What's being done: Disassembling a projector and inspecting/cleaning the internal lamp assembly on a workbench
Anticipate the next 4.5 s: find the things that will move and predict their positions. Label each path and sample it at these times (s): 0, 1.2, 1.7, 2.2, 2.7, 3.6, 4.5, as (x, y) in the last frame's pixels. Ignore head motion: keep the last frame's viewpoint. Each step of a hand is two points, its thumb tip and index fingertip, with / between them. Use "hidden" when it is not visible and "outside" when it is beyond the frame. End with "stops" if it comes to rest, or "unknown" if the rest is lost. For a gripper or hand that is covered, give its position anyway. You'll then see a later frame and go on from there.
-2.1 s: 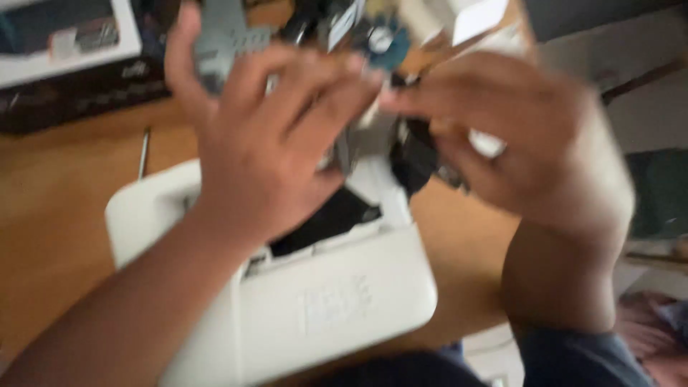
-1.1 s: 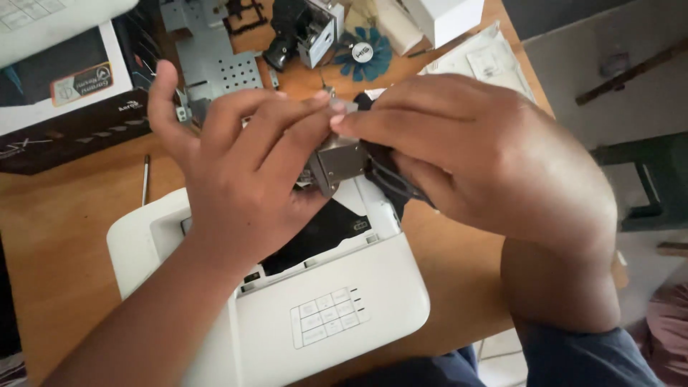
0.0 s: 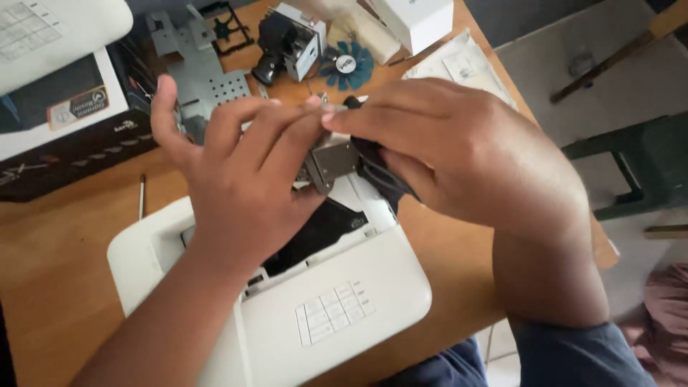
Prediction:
metal projector lamp assembly with cable: (332, 159) (322, 140) (325, 136) (323, 134) (329, 136) (325, 136) (314, 135)
black cleaning cloth: (378, 170) (366, 131) (364, 126) (385, 133) (372, 132) (380, 158) (382, 146)
left hand: (353, 181)/(314, 109) (313, 139)/(316, 95) (294, 132)/(310, 95) (306, 126)/(307, 98) (316, 118)/(314, 98) (308, 136)/(311, 109) (270, 115)/(292, 100)
right hand: (388, 125)/(336, 114) (384, 117)/(375, 110) (375, 113)/(377, 110) (400, 104)/(395, 95) (380, 128)/(379, 104) (373, 135)/(361, 106) (395, 111)/(375, 77)

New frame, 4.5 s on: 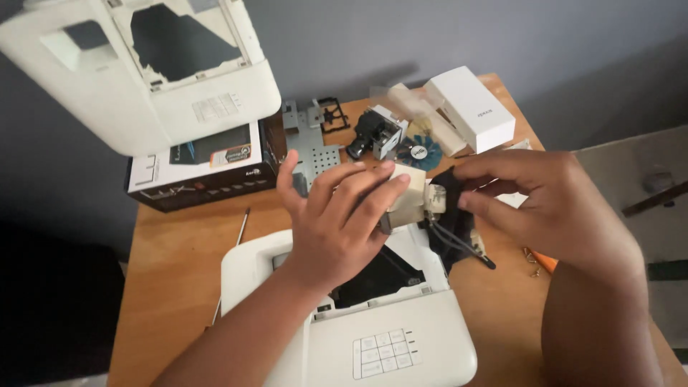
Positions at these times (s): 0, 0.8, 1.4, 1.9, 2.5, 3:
black cleaning cloth: (453, 218) (447, 221) (469, 197) (455, 216) (454, 225) (455, 226)
left hand: (376, 183)/(399, 176) (399, 197)/(385, 197) (413, 230)/(374, 190) (413, 227)/(377, 184) (399, 196)/(362, 180) (404, 217)/(363, 186)
right hand: (466, 194)/(455, 168) (455, 204)/(458, 190) (497, 168)/(479, 165) (465, 203)/(460, 187) (466, 215)/(464, 198) (467, 215)/(464, 199)

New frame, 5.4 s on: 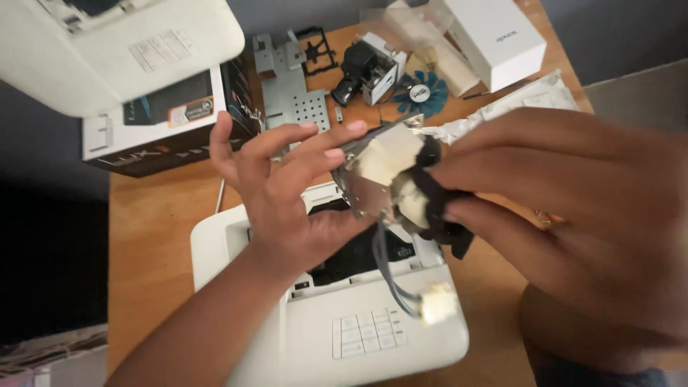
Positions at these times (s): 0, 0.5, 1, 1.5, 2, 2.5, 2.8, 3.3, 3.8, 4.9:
metal projector lamp assembly with cable: (381, 172) (376, 174) (371, 171) (387, 177) (378, 172) (385, 174) (384, 189) (390, 167) (395, 169) (405, 199)
black cleaning cloth: hidden (454, 218) (441, 212) (455, 212) (431, 193) (439, 197) (447, 206) (447, 186) (434, 179) (461, 221)
left hand: (372, 176)/(332, 160) (345, 167)/(333, 168) (376, 204)/(334, 139) (392, 203)/(375, 148) (393, 196)/(371, 147) (384, 211)/(370, 146) (397, 220)/(379, 144) (394, 192)/(380, 141) (391, 202)/(383, 162) (422, 228)/(401, 160)

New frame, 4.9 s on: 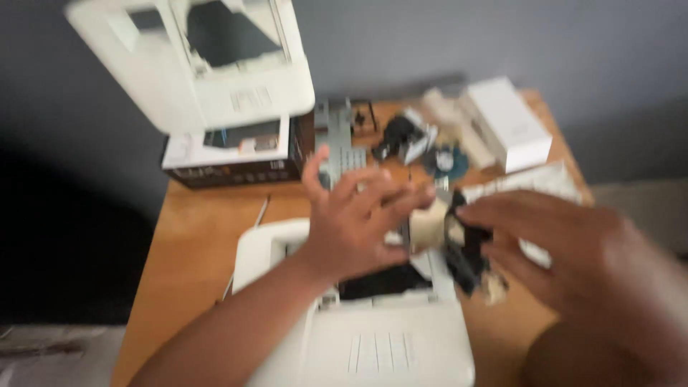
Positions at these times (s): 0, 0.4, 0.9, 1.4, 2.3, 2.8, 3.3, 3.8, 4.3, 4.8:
metal projector lamp assembly with cable: (428, 224) (419, 226) (425, 219) (424, 243) (424, 229) (422, 233) (420, 235) (414, 232) (421, 223) (420, 234)
black cleaning cloth: (468, 247) (456, 253) (457, 249) (459, 272) (460, 254) (455, 257) (461, 260) (459, 259) (469, 243) (460, 259)
left hand: (439, 247)/(428, 195) (431, 236)/(418, 197) (434, 242)/(419, 193) (435, 260)/(427, 207) (431, 259)/(427, 206) (423, 232)/(420, 206) (435, 246)/(424, 201) (424, 264)/(416, 201) (429, 254)/(418, 191) (427, 262)/(417, 204)
right hand: (487, 254)/(466, 220) (475, 246)/(456, 220) (484, 237)/(466, 214) (485, 262)/(465, 232) (487, 256)/(467, 225) (477, 253)/(457, 227) (471, 260)/(452, 236) (467, 249)/(464, 237) (472, 254)/(461, 215) (467, 262)/(455, 238)

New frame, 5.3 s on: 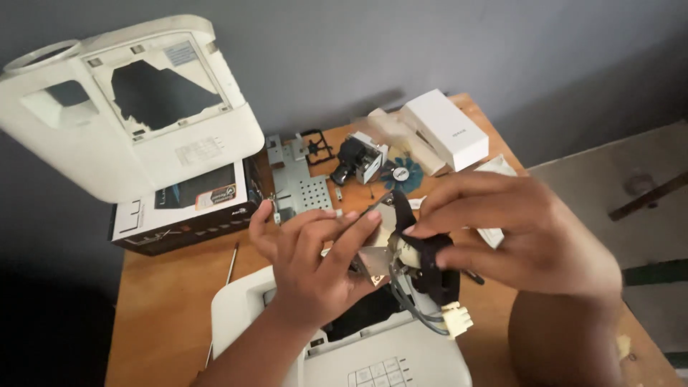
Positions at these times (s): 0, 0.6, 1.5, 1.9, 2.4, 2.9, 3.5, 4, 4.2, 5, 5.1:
metal projector lamp assembly with cable: (377, 245) (382, 240) (377, 232) (374, 235) (366, 223) (357, 207) (352, 210) (338, 195) (339, 220) (346, 202) (346, 204)
black cleaning cloth: (429, 258) (450, 261) (429, 252) (430, 251) (417, 242) (403, 225) (406, 177) (466, 144) (424, 185) (400, 233) (402, 228)
left hand: (397, 263)/(376, 216) (386, 255)/(372, 216) (369, 245)/(369, 228) (381, 253)/(351, 230) (384, 257)/(349, 198) (355, 242)/(345, 201) (366, 247)/(336, 178) (345, 228)/(327, 165) (323, 252)/(337, 193) (348, 220)/(333, 176) (347, 219)/(339, 176)
right hand: (434, 254)/(418, 230) (434, 240)/(430, 231) (414, 237)/(406, 214) (419, 239)/(409, 210) (416, 231)/(411, 200) (402, 224)/(395, 211) (431, 158)/(436, 152) (590, 46)/(579, 92) (465, 111)/(471, 111) (384, 203)/(387, 190) (380, 199)/(381, 185)

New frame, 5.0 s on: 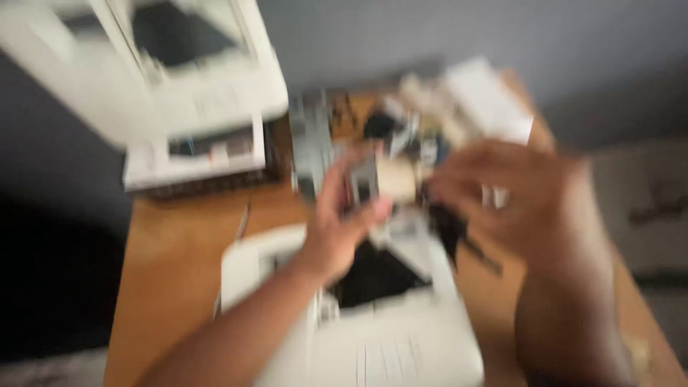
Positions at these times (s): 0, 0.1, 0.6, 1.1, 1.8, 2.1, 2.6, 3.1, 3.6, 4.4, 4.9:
metal projector lamp assembly with cable: (384, 183) (385, 185) (385, 187) (377, 179) (378, 185) (381, 189) (381, 189) (386, 191) (398, 205) (408, 214) (404, 215)
black cleaning cloth: (446, 224) (450, 219) (462, 224) (448, 211) (472, 188) (444, 217) (449, 231) (443, 219) (452, 232) (457, 240) (456, 238)
left hand: (384, 202)/(370, 152) (386, 202)/(378, 153) (382, 203)/(373, 162) (379, 207)/(368, 166) (383, 199)/(373, 160) (389, 202)/(375, 158) (390, 202)/(374, 160) (395, 205)/(380, 162) (419, 229)/(393, 166) (434, 242)/(407, 171) (431, 244)/(403, 168)
right hand: (431, 189)/(437, 175) (427, 184)/(431, 169) (440, 193)/(446, 171) (431, 207)/(412, 191) (514, 129)/(520, 136) (459, 179)/(463, 181) (434, 201)/(430, 193) (453, 198)/(452, 188) (460, 208)/(459, 207) (464, 215)/(466, 214) (461, 223)/(462, 222)

